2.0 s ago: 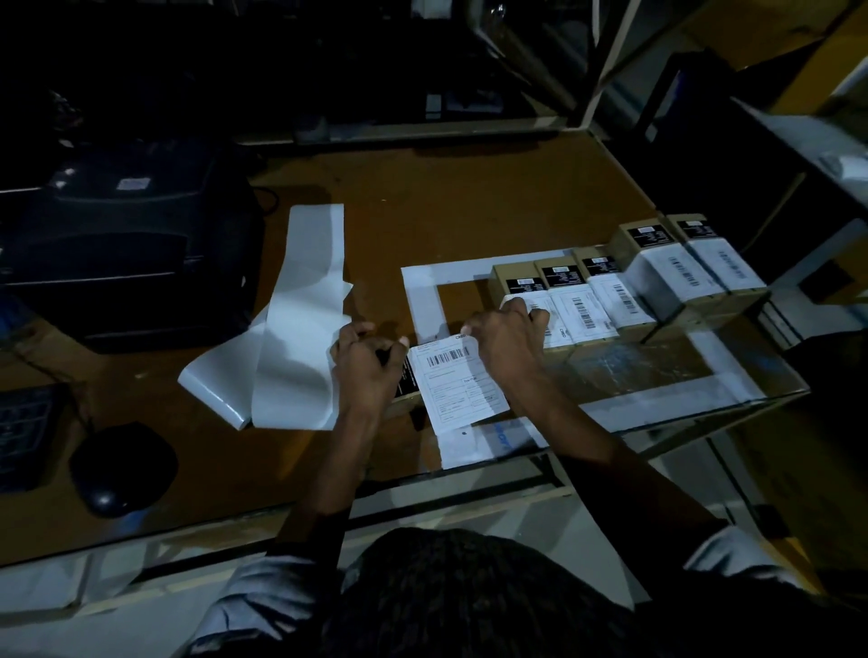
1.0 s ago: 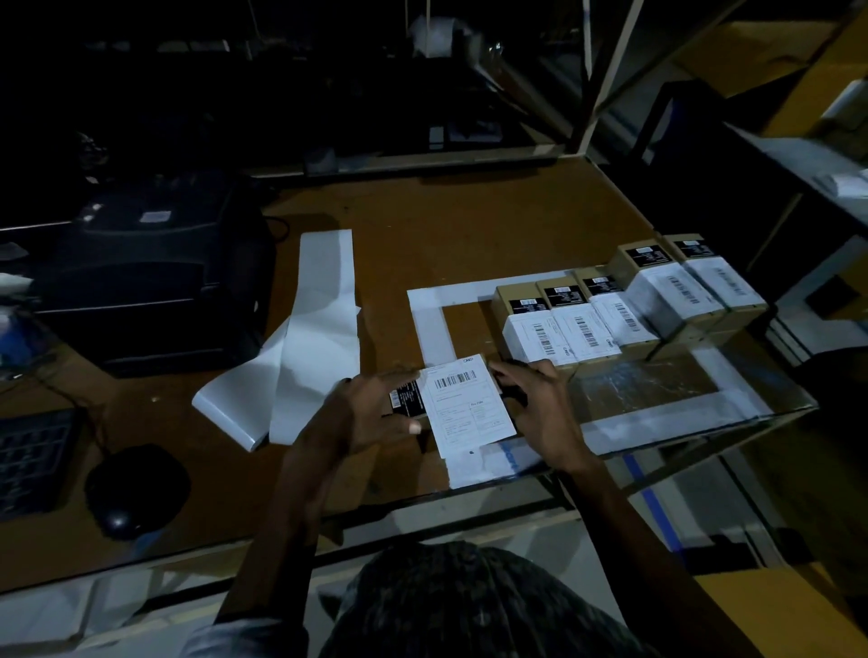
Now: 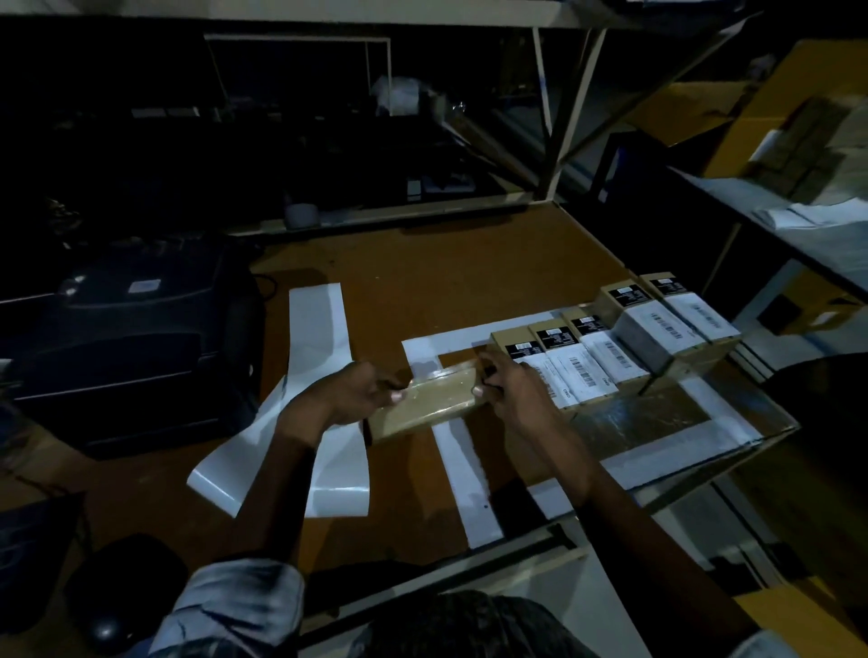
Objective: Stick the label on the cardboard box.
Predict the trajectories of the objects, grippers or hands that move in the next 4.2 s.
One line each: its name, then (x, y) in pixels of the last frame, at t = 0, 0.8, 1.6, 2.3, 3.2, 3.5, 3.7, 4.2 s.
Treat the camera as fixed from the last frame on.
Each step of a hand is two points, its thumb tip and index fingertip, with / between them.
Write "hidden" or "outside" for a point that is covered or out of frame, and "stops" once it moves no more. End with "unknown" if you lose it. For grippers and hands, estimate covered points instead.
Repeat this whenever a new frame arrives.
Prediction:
white barcode shipping label: (441, 374) (431, 353) (429, 368) (435, 387) (434, 386) (444, 381) (433, 386) (438, 385)
left hand: (401, 391)/(408, 386) (432, 415)/(423, 342) (425, 410)/(426, 382) (440, 404)/(423, 372) (413, 427)/(397, 364) (405, 414)/(398, 378) (416, 420)/(400, 375) (415, 417)/(397, 377)
right hand: (484, 395)/(476, 354) (464, 398)/(447, 349) (456, 405)/(437, 376) (454, 408)/(444, 378) (428, 416)/(450, 370) (399, 421)/(417, 378) (439, 396)/(462, 362) (448, 397)/(474, 363)

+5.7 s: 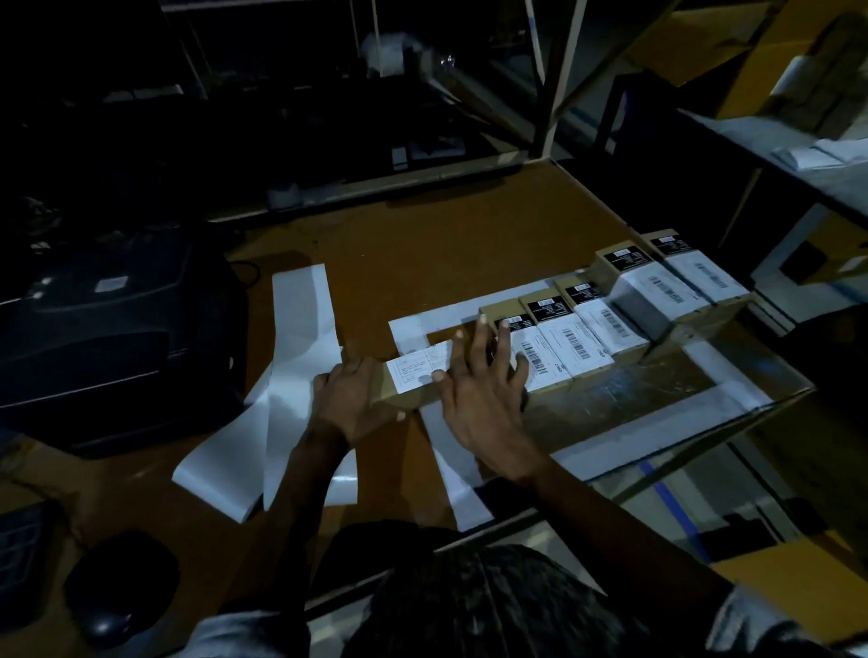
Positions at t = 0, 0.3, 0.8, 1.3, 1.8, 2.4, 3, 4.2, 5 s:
small cardboard box: (414, 376) (414, 378) (418, 379) (424, 387) (506, 359) (605, 306) (627, 303) stops
white barcode shipping label: (423, 366) (423, 367) (428, 368) (435, 383) (516, 363) (614, 308) (633, 308) stops
small cardboard box with barcode label: (526, 349) (526, 349) (526, 349) (526, 349) (526, 349) (528, 334) (526, 342) (537, 333) (588, 324)
left hand: (408, 408)/(381, 364) (418, 383)/(387, 376) (412, 389)/(399, 365) (400, 419)/(410, 372) (451, 369)/(492, 323) (596, 354)/(588, 313) (532, 352)/(529, 324) (484, 290)/(485, 287) (524, 320)/(503, 305)
right hand: (440, 370)/(461, 337) (434, 363)/(469, 306) (465, 383)/(444, 340) (468, 402)/(455, 361) (539, 375)/(540, 342) (613, 334)/(641, 314) (622, 351)/(655, 331) (541, 384)/(577, 352) (581, 381)/(607, 341)

